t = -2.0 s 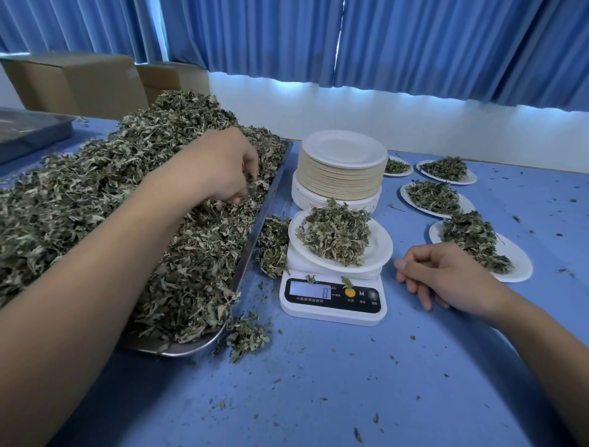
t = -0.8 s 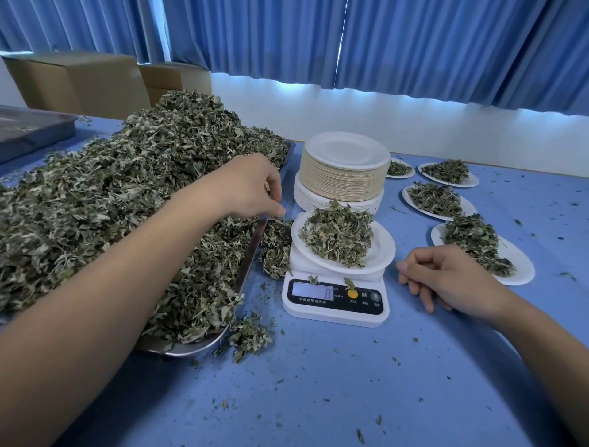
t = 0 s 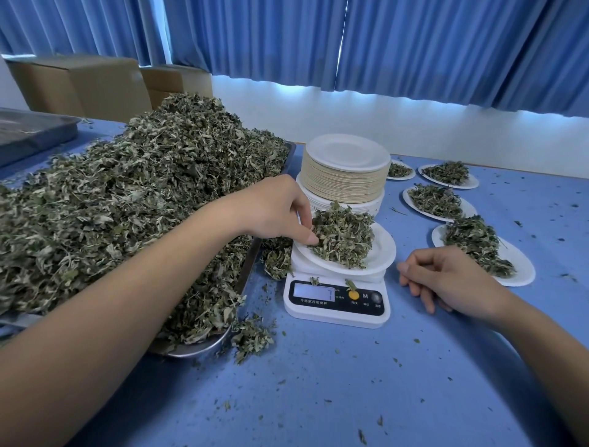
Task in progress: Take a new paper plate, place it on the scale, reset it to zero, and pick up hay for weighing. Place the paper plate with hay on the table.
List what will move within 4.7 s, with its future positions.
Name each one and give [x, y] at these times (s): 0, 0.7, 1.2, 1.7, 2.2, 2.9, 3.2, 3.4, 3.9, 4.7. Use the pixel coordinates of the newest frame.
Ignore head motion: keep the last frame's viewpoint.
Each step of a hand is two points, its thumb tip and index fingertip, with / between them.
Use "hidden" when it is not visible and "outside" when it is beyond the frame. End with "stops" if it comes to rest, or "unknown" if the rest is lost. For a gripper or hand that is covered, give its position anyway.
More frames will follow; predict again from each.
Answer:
white paper plate with hay: [346, 244] [347, 241] [427, 236] [536, 206] [518, 211] [473, 205] stops
left hand: [320, 239]/[310, 231] [311, 230]/[303, 213] [377, 222]/[370, 228] [478, 190]/[480, 196] [477, 213]/[471, 208] [439, 187]/[445, 194] [437, 149]/[442, 154] [372, 138]/[379, 148] [336, 162]/[342, 167] [332, 161]/[337, 165]
right hand: [398, 266]/[407, 287] [391, 250]/[398, 265] [471, 252]/[480, 257] [580, 228]/[582, 233] [548, 227]/[549, 229] [522, 211]/[530, 214] [456, 154]/[447, 166] [396, 145]/[392, 157] [352, 164]/[345, 168] [352, 164]/[357, 173]

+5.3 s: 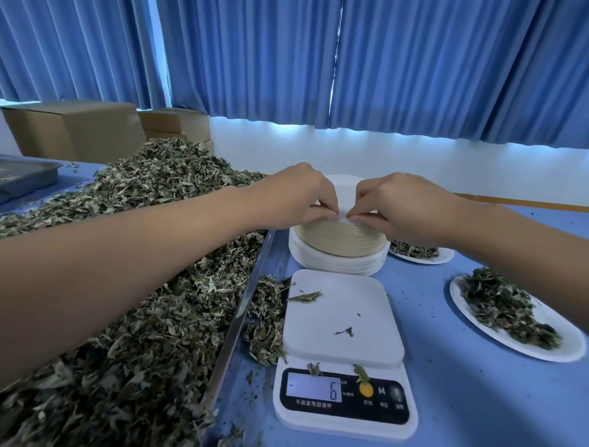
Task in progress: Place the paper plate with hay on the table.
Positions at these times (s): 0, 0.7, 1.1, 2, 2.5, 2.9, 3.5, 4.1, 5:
left hand: [335, 212]/[337, 214] [336, 213]/[336, 215] [336, 214]/[337, 216] [338, 221]/[339, 218] [334, 221]/[335, 222] [332, 218]/[335, 223] [334, 217]/[338, 221] [336, 198]/[338, 201] [333, 191]/[318, 198]
right hand: [350, 214]/[353, 224] [348, 216]/[346, 223] [349, 214]/[354, 224] [344, 230]/[348, 219] [346, 223]/[349, 222] [353, 220]/[353, 224] [352, 216]/[351, 226] [353, 203]/[352, 205] [357, 196]/[355, 202]

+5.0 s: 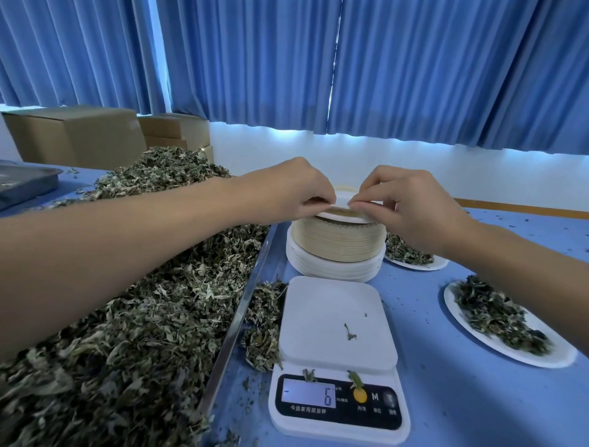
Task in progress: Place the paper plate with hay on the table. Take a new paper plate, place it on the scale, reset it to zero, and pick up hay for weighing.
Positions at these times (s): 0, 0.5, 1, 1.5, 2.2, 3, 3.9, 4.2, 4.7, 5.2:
white paper plate: [342, 199] [340, 203] [339, 203] [339, 196] [351, 185] [342, 313] [336, 321] stops
handful of hay: hidden hidden hidden hidden hidden hidden [224, 292] [232, 269] [237, 262] [255, 228]
left hand: [329, 200]/[314, 206] [324, 210]/[313, 216] [318, 209]/[306, 216] [334, 202]/[329, 207] [336, 177]/[332, 178] [327, 354]/[321, 343] [205, 312]/[223, 285] [214, 285]/[233, 255] [225, 281]/[238, 253] [253, 252]/[254, 226]
right hand: [352, 205]/[350, 210] [349, 220]/[346, 223] [347, 220]/[346, 225] [362, 206]/[368, 207] [377, 170]/[381, 178] [365, 361]/[364, 348] [436, 296]/[422, 334] [399, 376]/[432, 406] [380, 399]/[416, 411] [436, 313]/[439, 350]

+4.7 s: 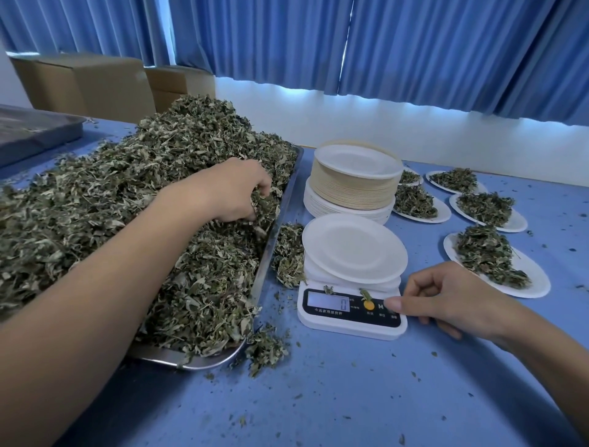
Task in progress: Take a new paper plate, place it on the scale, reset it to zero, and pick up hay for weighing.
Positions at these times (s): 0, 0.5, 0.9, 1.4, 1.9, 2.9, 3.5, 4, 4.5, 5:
handful of hay: [264, 205] [284, 172] [366, 201] [356, 237] [351, 244] stops
left hand: [257, 218]/[267, 195] [283, 192]/[284, 169] [366, 213]/[369, 192] [358, 248]/[365, 219] [244, 253]/[250, 236] [276, 217]/[281, 209] [277, 227]/[285, 210] [269, 223]/[268, 220] [275, 218]/[281, 202] [245, 213]/[254, 218]
right hand: [385, 306]/[413, 319] [437, 247]/[435, 277] [439, 242]/[435, 272] [427, 249]/[425, 280] [428, 251]/[423, 282] [425, 255]/[422, 284] stops

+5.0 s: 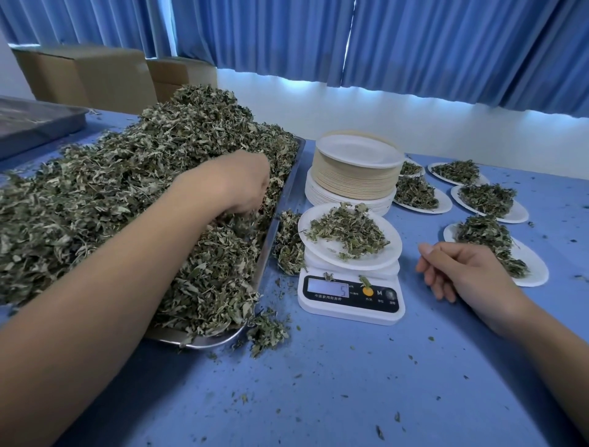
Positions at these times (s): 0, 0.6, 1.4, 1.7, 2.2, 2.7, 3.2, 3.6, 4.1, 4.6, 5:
left hand: [247, 202]/[255, 206] [253, 178]/[274, 176] [340, 231]/[345, 216] [332, 191]/[328, 191] [258, 206]/[252, 202] [248, 225]/[252, 230] [247, 189]/[258, 195] [320, 183]/[319, 176] [275, 177]/[283, 184] [244, 228]/[248, 235] [265, 192]/[274, 190]

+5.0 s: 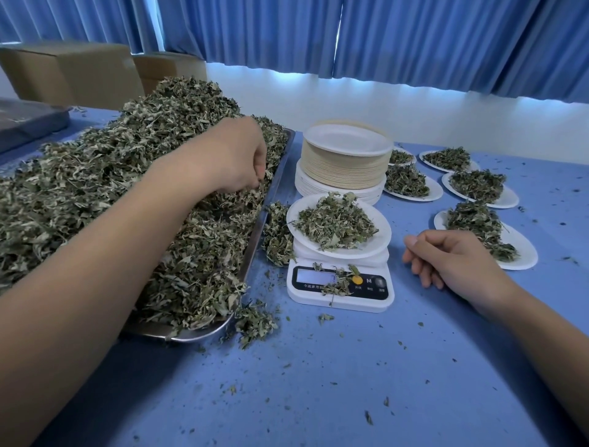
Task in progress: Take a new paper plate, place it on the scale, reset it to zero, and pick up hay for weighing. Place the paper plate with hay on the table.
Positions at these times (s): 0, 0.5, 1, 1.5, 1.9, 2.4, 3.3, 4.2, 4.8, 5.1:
white paper plate: [339, 227] [339, 227] [345, 228] [479, 220] outside [581, 242] [548, 243] [553, 236] stops
white paper plate: [348, 139] [348, 139] [348, 139] [348, 139] [348, 139] [348, 139] [348, 139] [348, 139] [348, 139] [299, 129]
handful of hay: [336, 222] [336, 222] [346, 224] [487, 216] outside [584, 237] [549, 239] [554, 234] stops
left hand: [252, 184]/[260, 182] [298, 182]/[293, 194] [310, 210]/[303, 212] [429, 195]/[424, 192] [536, 207]/[540, 210] [526, 227]/[514, 226] [463, 227]/[455, 219] [470, 204]/[459, 217] [365, 100]/[377, 102] [304, 139]/[296, 143]
right hand: [407, 235]/[406, 263] [404, 224]/[399, 253] [387, 223]/[388, 240] [530, 229]/[533, 240] outside outside outside [508, 246]/[509, 257] [393, 124]/[389, 108] [323, 130]/[312, 116]

